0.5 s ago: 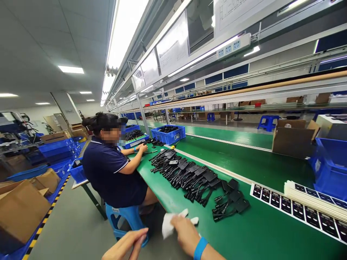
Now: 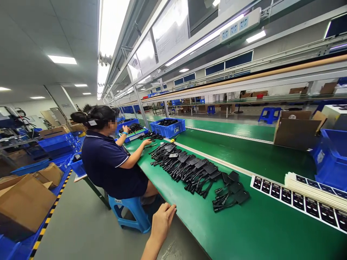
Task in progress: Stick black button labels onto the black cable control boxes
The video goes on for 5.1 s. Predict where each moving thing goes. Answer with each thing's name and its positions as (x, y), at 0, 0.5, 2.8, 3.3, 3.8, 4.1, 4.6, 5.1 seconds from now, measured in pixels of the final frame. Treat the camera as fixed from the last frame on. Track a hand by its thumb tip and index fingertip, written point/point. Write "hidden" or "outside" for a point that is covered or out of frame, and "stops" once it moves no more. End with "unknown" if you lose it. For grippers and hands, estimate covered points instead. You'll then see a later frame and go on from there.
pile of black cable control boxes: (187, 169) (187, 169) (187, 169) (187, 169) (190, 165) (184, 167) (187, 172) (199, 182)
left hand: (174, 208)/(177, 207) (150, 221)/(147, 229) (206, 201)/(201, 186) (232, 206)/(232, 192) (175, 155)/(171, 153) (166, 149)/(162, 149) (173, 153)/(168, 151) (181, 158)/(176, 156)

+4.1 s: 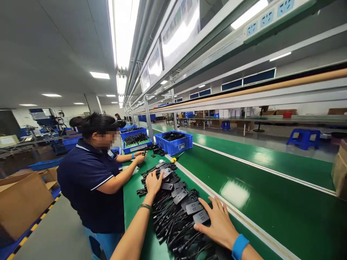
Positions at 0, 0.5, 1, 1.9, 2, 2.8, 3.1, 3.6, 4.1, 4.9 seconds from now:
pile of black cable control boxes: (176, 215) (181, 226) (197, 259) (197, 255) stops
left hand: (161, 173)/(157, 171) (170, 180)/(165, 176) (178, 192)/(171, 186) unknown
right hand: (195, 229)/(199, 199) (209, 251)/(204, 210) outside/(223, 239) unknown

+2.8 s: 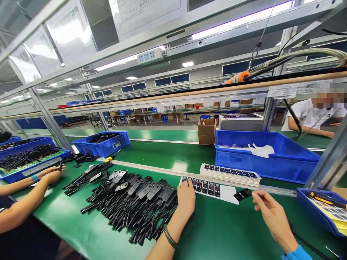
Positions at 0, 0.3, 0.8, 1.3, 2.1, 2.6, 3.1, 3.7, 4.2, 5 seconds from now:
black cable control box: hidden (188, 188) (219, 217) (227, 232) (231, 234) (232, 233) (230, 233) (225, 227) stops
black button label: (243, 194) (240, 217) (236, 220) (235, 235) (232, 235) (233, 237) (231, 236) (224, 229) stops
left hand: (193, 195)/(193, 182) (190, 191)/(187, 178) (226, 225)/(217, 212) (232, 255)/(226, 224) (235, 256)/(229, 232) (236, 252)/(230, 231) (240, 253)/(231, 233) (223, 223)/(225, 223) (228, 229)/(226, 226) (232, 243)/(227, 227)
right hand: (251, 193)/(250, 194) (249, 210)/(247, 215) (242, 208)/(240, 216) (236, 222)/(238, 228) (230, 224)/(233, 230) (230, 225)/(233, 230) (230, 225)/(234, 217) (221, 252)/(223, 210) (226, 226)/(220, 213) (226, 226)/(221, 213)

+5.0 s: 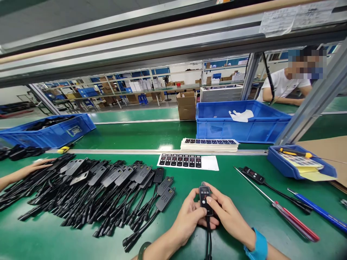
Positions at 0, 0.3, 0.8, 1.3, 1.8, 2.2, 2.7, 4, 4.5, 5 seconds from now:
black cable control box: (206, 201) (205, 201) (205, 201) (205, 201) (209, 195) (239, 184) (242, 185) (242, 177) (246, 175) (246, 175)
black cable control box: (253, 175) (253, 175) (253, 175) (253, 175) (253, 175) (253, 175) (253, 175) (247, 171) (250, 170) (250, 170)
black button label: (206, 200) (205, 200) (205, 200) (205, 201) (209, 194) (237, 181) (242, 184) (242, 176) (246, 174) (246, 174)
long red-handled screwdriver: (275, 204) (275, 204) (275, 204) (275, 204) (275, 204) (284, 203) (297, 202) (313, 196) stops
left hand: (212, 210)/(207, 195) (211, 210)/(207, 195) (210, 210)/(206, 195) (208, 200)/(206, 195) (201, 195)/(202, 184) (197, 189)/(197, 181) (206, 196)/(203, 185) (211, 209)/(209, 198) (170, 199)/(175, 182) (193, 185)/(187, 171)
right hand: (207, 196)/(201, 183) (207, 196)/(202, 183) (206, 196)/(201, 183) (208, 200)/(202, 183) (206, 199)/(207, 177) (245, 182)/(240, 173) (290, 197)/(293, 204) (242, 178)/(244, 167) (209, 166)/(205, 165) (201, 160)/(201, 162)

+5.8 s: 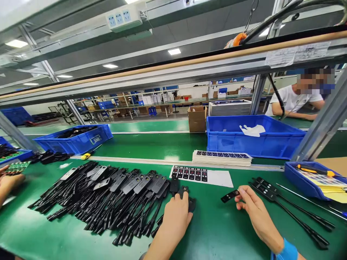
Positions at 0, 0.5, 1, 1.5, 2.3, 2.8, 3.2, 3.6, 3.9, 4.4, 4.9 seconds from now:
black cable control box: (189, 204) (218, 211) (231, 219) (231, 219) (232, 220) (232, 221) (230, 222) (221, 215) (221, 217) (242, 197) hidden
black button label: (230, 196) (235, 209) (232, 219) (233, 218) (233, 220) (233, 220) (230, 221) (222, 215) (221, 214) (240, 194) hidden
left hand: (186, 212)/(185, 196) (225, 219)/(221, 211) (241, 240)/(234, 216) (242, 239)/(233, 219) (241, 234)/(234, 219) (242, 234)/(234, 220) (235, 231)/(230, 222) (219, 209)/(222, 211) (225, 214)/(222, 213) (217, 207)/(218, 201) (203, 203)/(209, 201)
right hand: (239, 189)/(237, 196) (240, 195)/(238, 201) (230, 202)/(231, 210) (230, 205)/(231, 212) (229, 207)/(231, 213) (229, 206)/(231, 213) (227, 209)/(226, 203) (219, 242)/(212, 200) (221, 214)/(211, 205) (244, 203)/(238, 190) (229, 179)/(224, 175)

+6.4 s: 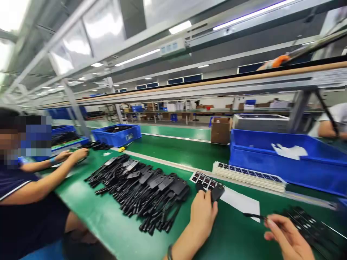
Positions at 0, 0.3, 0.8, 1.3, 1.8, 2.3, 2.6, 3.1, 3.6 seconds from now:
black cable control box: (215, 194) (205, 183) (246, 237) (253, 249) (257, 253) (239, 253) (241, 248) (251, 251) (233, 243)
black button label: hidden (259, 219) (267, 244) outside (279, 240) (270, 243) (269, 243) (261, 249) (269, 241)
left hand: (214, 204)/(213, 193) (213, 193)/(206, 186) (260, 253)/(244, 231) outside/(250, 238) outside/(252, 244) (237, 218)/(251, 249) (227, 213)/(250, 234) outside/(257, 241) (227, 215)/(243, 230)

